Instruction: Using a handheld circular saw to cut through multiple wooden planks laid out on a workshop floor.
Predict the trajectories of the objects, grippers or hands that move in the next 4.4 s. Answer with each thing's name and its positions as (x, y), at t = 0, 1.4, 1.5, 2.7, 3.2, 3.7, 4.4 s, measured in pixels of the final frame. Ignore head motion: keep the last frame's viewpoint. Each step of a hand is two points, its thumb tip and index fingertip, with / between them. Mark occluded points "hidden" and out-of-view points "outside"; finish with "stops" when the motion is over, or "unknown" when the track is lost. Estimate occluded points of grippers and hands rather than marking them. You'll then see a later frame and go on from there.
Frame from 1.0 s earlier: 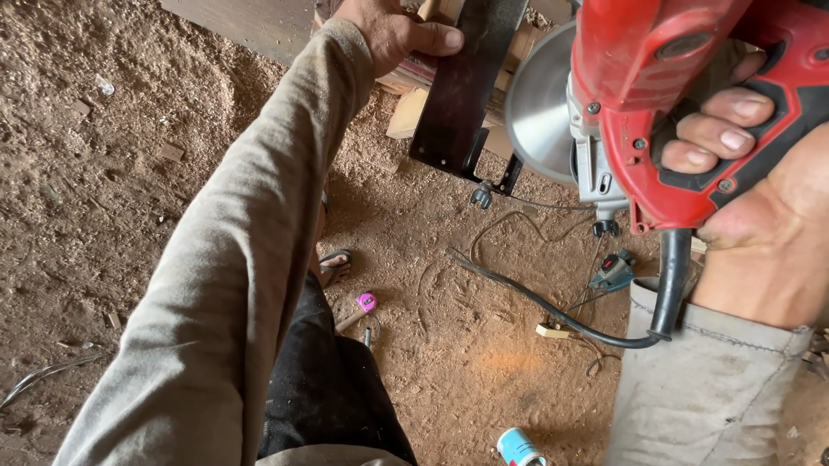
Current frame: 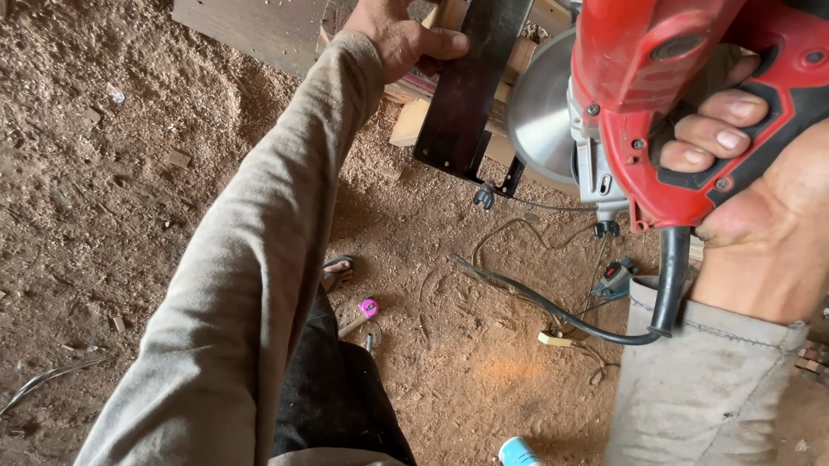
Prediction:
red circular saw: hidden (636, 66) (635, 66) (641, 42) (561, 206) (715, 371) outside
left hand: (465, 47)/outside (463, 32)/(450, 8) (463, 31)/(450, 7) (460, 32)/(449, 6) (415, 7)/(437, 0) (614, 120)/(628, 101) (711, 222)/(711, 143)

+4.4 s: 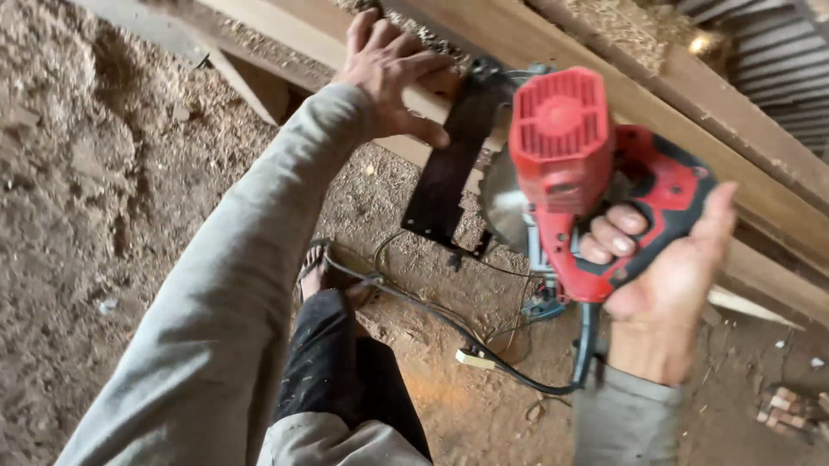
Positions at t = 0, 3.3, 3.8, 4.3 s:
red circular saw: (567, 188) (568, 161) (569, 158) (572, 156)
right hand: (734, 189)/(639, 183) (705, 151)/(657, 161) (711, 136)/(656, 157) (715, 138)/(659, 155)

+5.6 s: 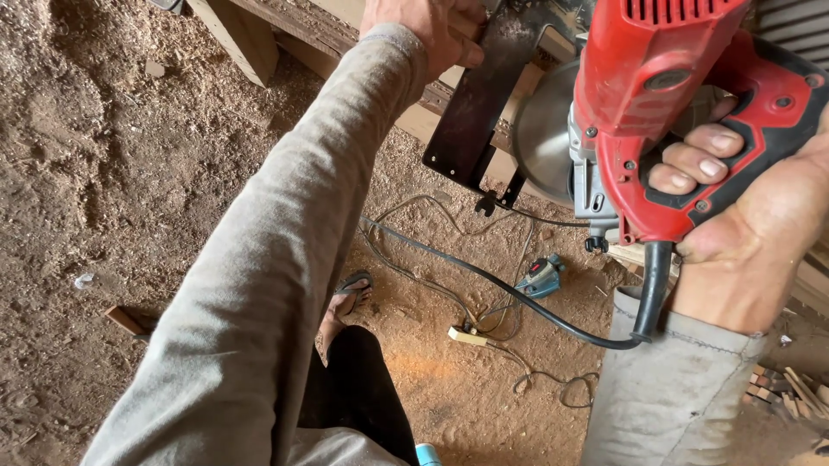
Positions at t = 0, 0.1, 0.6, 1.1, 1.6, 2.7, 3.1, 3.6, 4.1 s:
red circular saw: (622, 116) (622, 116) (622, 113) (621, 112) (622, 110) (624, 106) (625, 103) (628, 106) (591, 182)
left hand: (484, 59)/(479, 26) (484, 61)/(478, 28) (485, 57)/(477, 25) (481, 57)/(474, 28) (481, 56)/(473, 34) (479, 54)/(466, 42) (476, 59)/(460, 47) (473, 59)/(457, 46) (445, 45)/(448, 34)
right hand: (819, 89)/(734, 115) (818, 87)/(733, 114) (806, 89)/(732, 114) (792, 90)/(735, 108) (806, 87)/(741, 123) outside/(736, 120) outside/(728, 85) outside/(720, 76) (766, 185)/(658, 157)

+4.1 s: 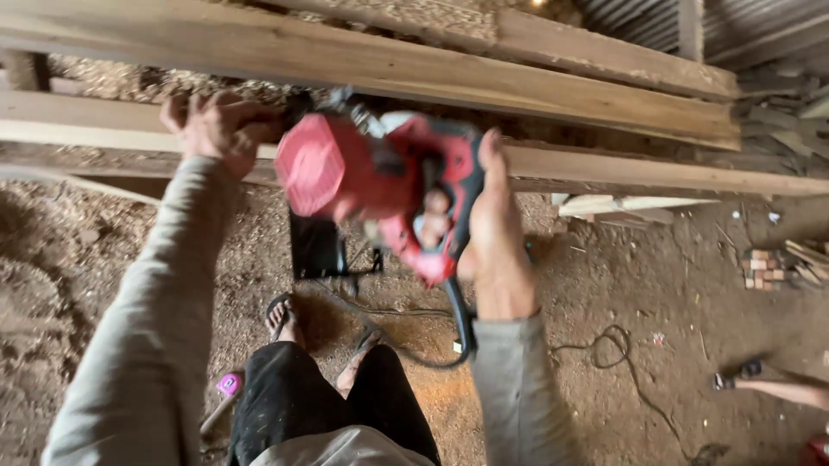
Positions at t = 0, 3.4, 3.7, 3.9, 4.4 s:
red circular saw: (378, 188) (664, 190) stops
right hand: (489, 138)/(419, 149) (753, 162)/(727, 177) (758, 158)/(722, 172) stops

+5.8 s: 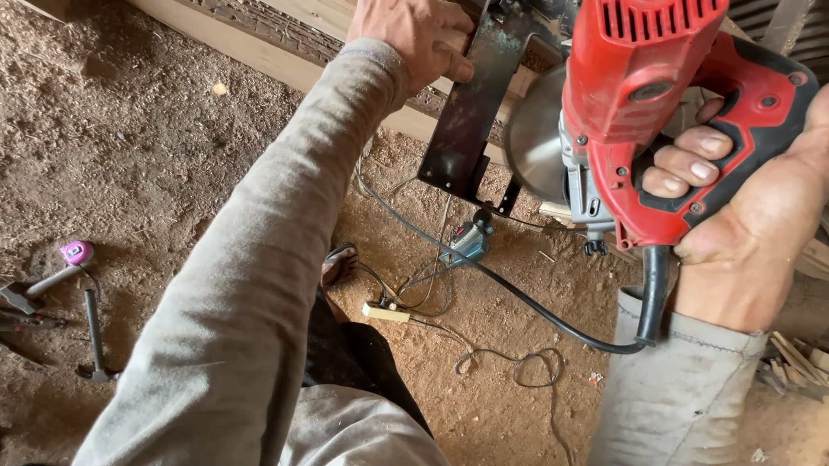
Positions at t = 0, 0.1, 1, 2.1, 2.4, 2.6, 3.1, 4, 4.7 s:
red circular saw: (614, 124) (614, 123) (611, 115) (616, 100) (620, 98) (619, 100) (619, 89) (574, 228) (819, 329)
left hand: (473, 72)/(465, 21) (473, 72)/(464, 22) (470, 61)/(459, 34) (468, 51)/(452, 46) (468, 48)/(452, 41) (468, 49)/(450, 39) (467, 52)/(440, 49) (420, 43)/(428, 40) (682, 214)/(692, 178)
right hand: outside/(720, 116) (828, 88)/(723, 114) (787, 84)/(722, 106) (828, 44)/(716, 74) outside/(716, 72) outside/(716, 74) outside/(717, 71) (702, 238)/(640, 276) outside

